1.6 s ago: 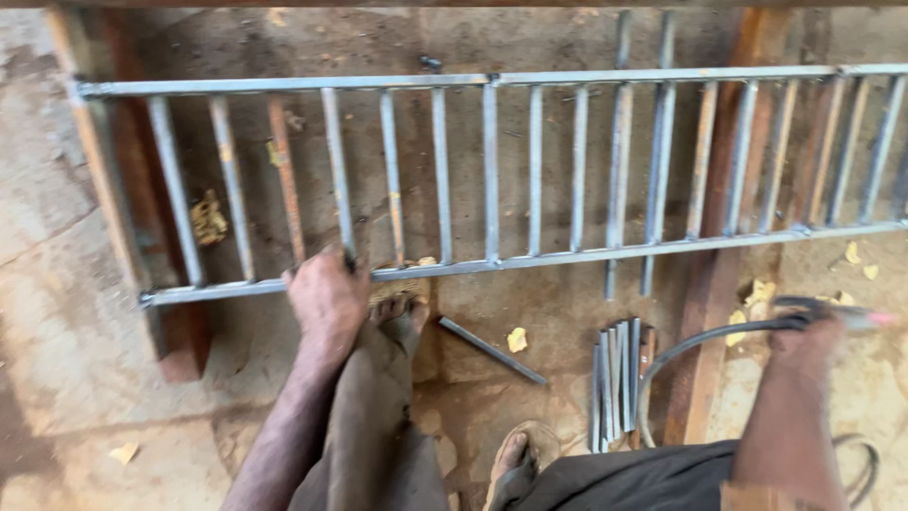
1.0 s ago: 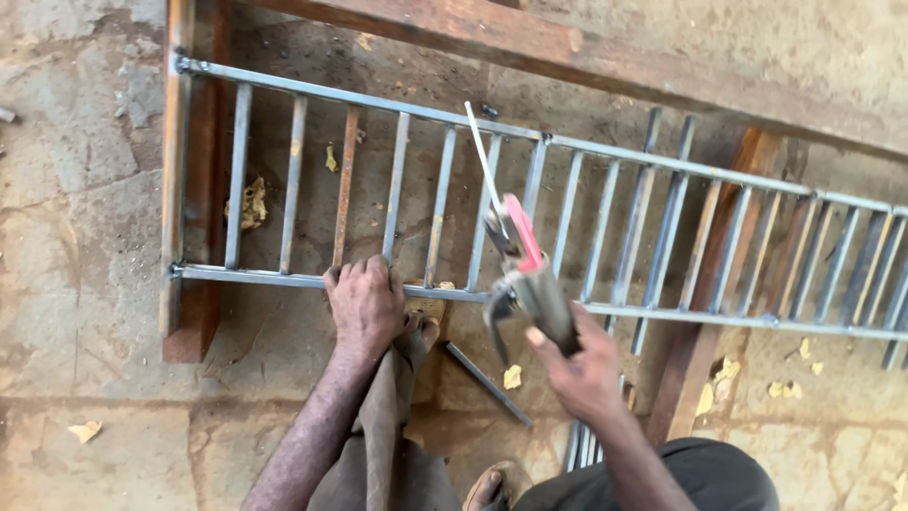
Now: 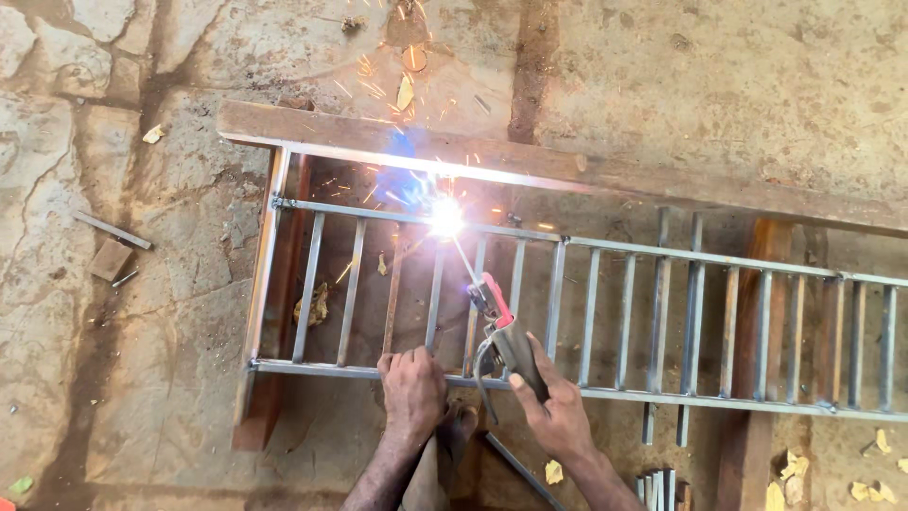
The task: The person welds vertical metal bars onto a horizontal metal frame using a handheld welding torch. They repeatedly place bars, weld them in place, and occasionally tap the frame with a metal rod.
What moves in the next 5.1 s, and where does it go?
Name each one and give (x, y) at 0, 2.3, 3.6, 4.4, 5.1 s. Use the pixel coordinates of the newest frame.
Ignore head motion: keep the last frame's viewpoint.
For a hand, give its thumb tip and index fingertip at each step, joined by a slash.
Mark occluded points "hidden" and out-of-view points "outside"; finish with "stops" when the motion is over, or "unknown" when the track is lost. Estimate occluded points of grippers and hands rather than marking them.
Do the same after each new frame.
welding electrode holder with red lever: (506, 334) (474, 486) outside outside (872, 507)
short square steel bar: (524, 473) hidden hidden hidden (534, 349)
short square steel bar: (434, 301) (391, 314) (415, 318) (422, 289) (430, 257)
left hand: (435, 362)/(429, 362) (393, 280)/(388, 272) (411, 314)/(396, 300) (598, 395)/(604, 391) (535, 373)/(541, 346)
right hand: (514, 379)/(531, 333) outside/(497, 465) outside outside outside/(842, 498)

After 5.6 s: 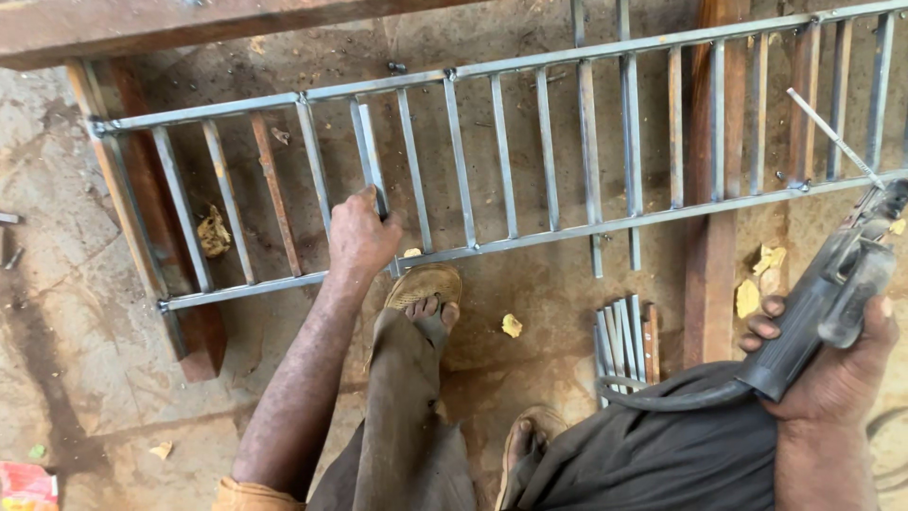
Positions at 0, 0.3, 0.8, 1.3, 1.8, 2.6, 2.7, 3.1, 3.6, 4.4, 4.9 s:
welding electrode holder with red lever: (826, 295) (817, 295) (817, 289) (793, 305) (791, 301) (794, 279) (794, 280) (771, 272) (485, 207) (460, 203) (463, 204)
short square steel bar: (377, 187) (380, 189) (386, 173) (378, 185) (375, 181) (379, 172) (379, 173) (381, 178) (401, 181) (409, 177) (413, 185)
left hand: (393, 215)/(377, 200) (388, 219)/(380, 210) (401, 197)/(386, 185) (387, 194)/(369, 181) (384, 191)/(365, 182) (392, 182)/(376, 180) (393, 185)/(377, 183) (398, 189)/(383, 186) (410, 192)/(396, 190) (419, 186)/(407, 187) (419, 183)/(408, 183)
right hand: (888, 315)/(800, 309) (875, 313)/(794, 305) (878, 312)/(790, 302) (864, 343)/(787, 317) (855, 332)/(781, 313) (849, 297)/(773, 291) (847, 295)/(769, 291) (803, 298)/(742, 291) (449, 302)/(519, 191) (425, 281)/(488, 188) (426, 282)/(490, 187)

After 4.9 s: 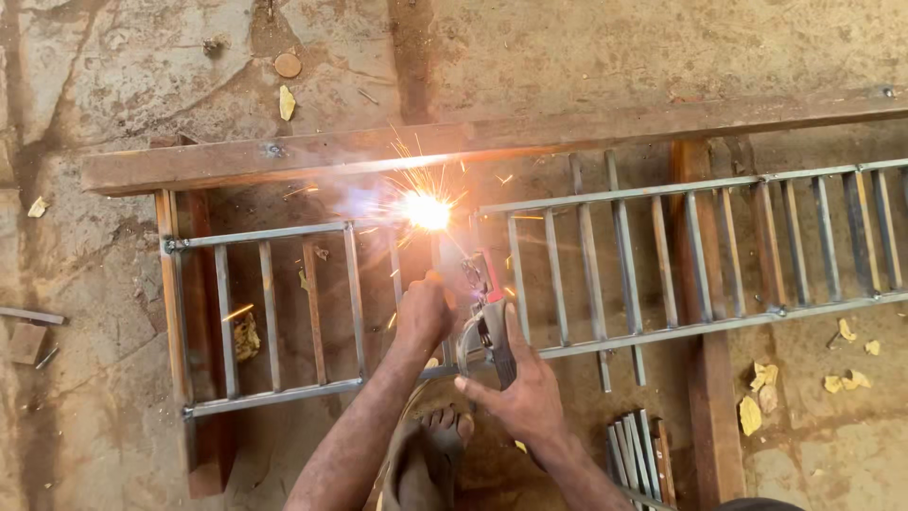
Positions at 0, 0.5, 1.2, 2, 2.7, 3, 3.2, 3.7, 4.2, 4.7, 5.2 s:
welding electrode holder with red lever: (491, 315) (490, 316) (487, 315) (518, 461) (510, 473) (509, 476) (505, 478) (507, 478) (639, 466) (602, 425) (609, 364)
short square steel bar: (440, 295) (438, 296) (435, 298) (408, 305) (407, 305) (404, 288) (406, 291) (416, 288) hidden hidden hidden
left hand: (445, 293)/(435, 293) (448, 306)/(436, 300) (440, 296)/(429, 295) (412, 293)/(400, 289) (410, 302)/(397, 293) (411, 301)/(404, 299) (412, 302)/(407, 297) (429, 299)/(417, 297) (495, 266)/(483, 265) (503, 312)/(494, 307) (548, 317)/(540, 312)
right hand: (457, 384)/(514, 301) (459, 385)/(511, 303) (456, 388)/(508, 306) outside/(545, 451) outside/(536, 458) outside/(532, 454) outside/(528, 454) outside/(527, 453) (572, 452)/(626, 415) (625, 432)/(637, 414) (663, 387)/(660, 381)

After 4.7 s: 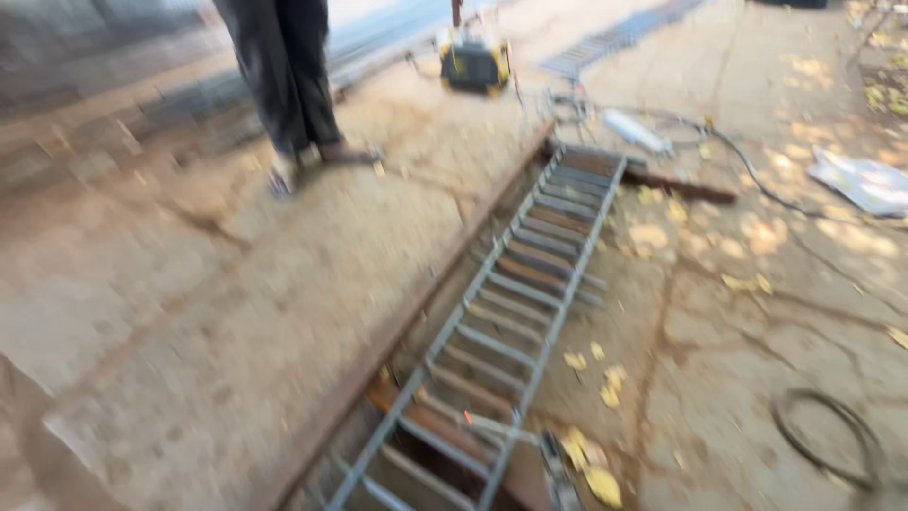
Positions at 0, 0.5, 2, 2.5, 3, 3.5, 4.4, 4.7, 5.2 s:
welding electrode holder with red lever: (558, 471) (522, 423) (562, 371) (585, 345) (557, 360) (540, 363) (528, 373) stops
left hand: (439, 477)/(431, 481) (465, 440)/(459, 443) outside outside outside outside outside stops
right hand: (564, 459)/(571, 431) (555, 398)/(560, 391) (582, 358)/(562, 368) (607, 324)/(590, 351) (572, 341)/(570, 373) (551, 354)/(557, 384) (537, 385)/(532, 362) stops

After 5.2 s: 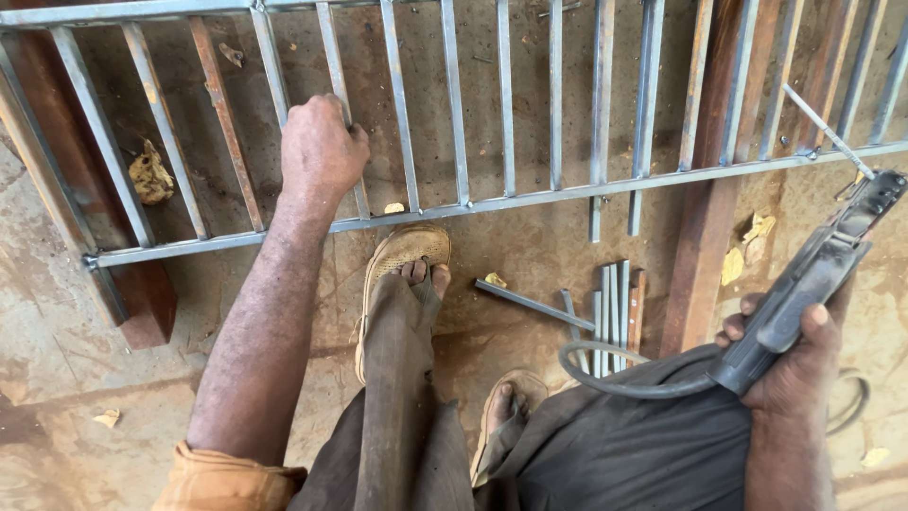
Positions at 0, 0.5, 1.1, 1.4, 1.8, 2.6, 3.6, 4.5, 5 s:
welding electrode holder with red lever: (806, 287) (802, 295) (795, 295) (593, 251) (463, 167) (462, 166) (461, 172) (471, 203) (548, 312)
short square steel bar: (343, 111) (356, 127) (362, 119) (384, 139) (381, 140) (389, 140) (391, 143) (366, 148) (354, 151)
left hand: (355, 132)/(340, 131) (364, 117)/(344, 118) (374, 118)/(352, 107) (389, 119)/(379, 118) (387, 112)/(380, 122) (395, 102)/(386, 113) (393, 102)/(388, 113) (392, 122)/(382, 121) (367, 135)/(341, 132)
right hand: (809, 316)/(821, 272) (817, 318)/(816, 281) (777, 324)/(800, 280) (570, 301)/(599, 246) (419, 268)/(499, 150) (419, 255)/(499, 146) (422, 260)/(499, 147) (433, 246)/(497, 135) (520, 400)/(584, 296)

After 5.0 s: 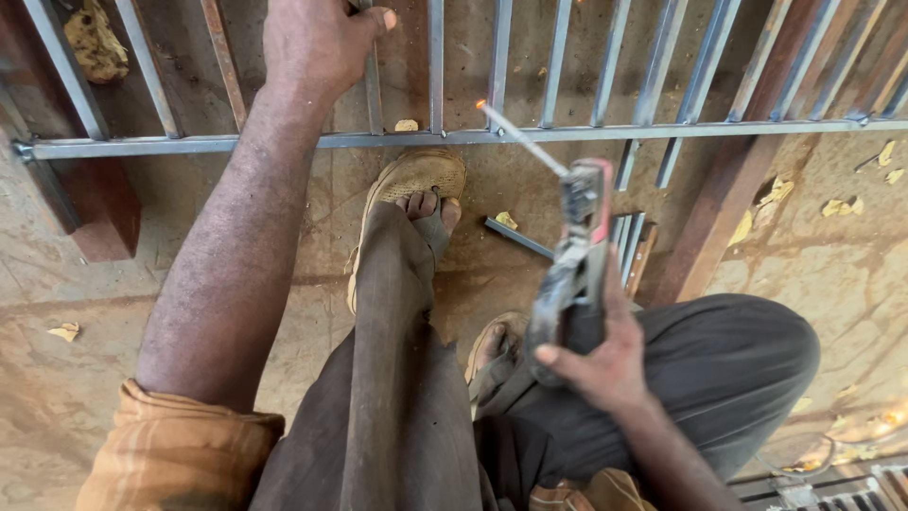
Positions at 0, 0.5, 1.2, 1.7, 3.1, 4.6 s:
welding electrode holder with red lever: (579, 263) (537, 257) (520, 259) (515, 257) (501, 267) (551, 302)
short square steel bar: (370, 40) (367, 28) (372, 36) (375, 40) (377, 43) (388, 33)
left hand: (390, 21)/(356, 11) (388, 10)/outside (387, 20)/(346, 7) (400, 27)/(356, 3) (397, 33)/outside (405, 67)/outside
right hand: (539, 350)/(617, 249) (507, 354)/(573, 249) (492, 357)/(555, 247) (489, 355)/(548, 242) (480, 367)/(530, 250) (517, 380)/(573, 288)

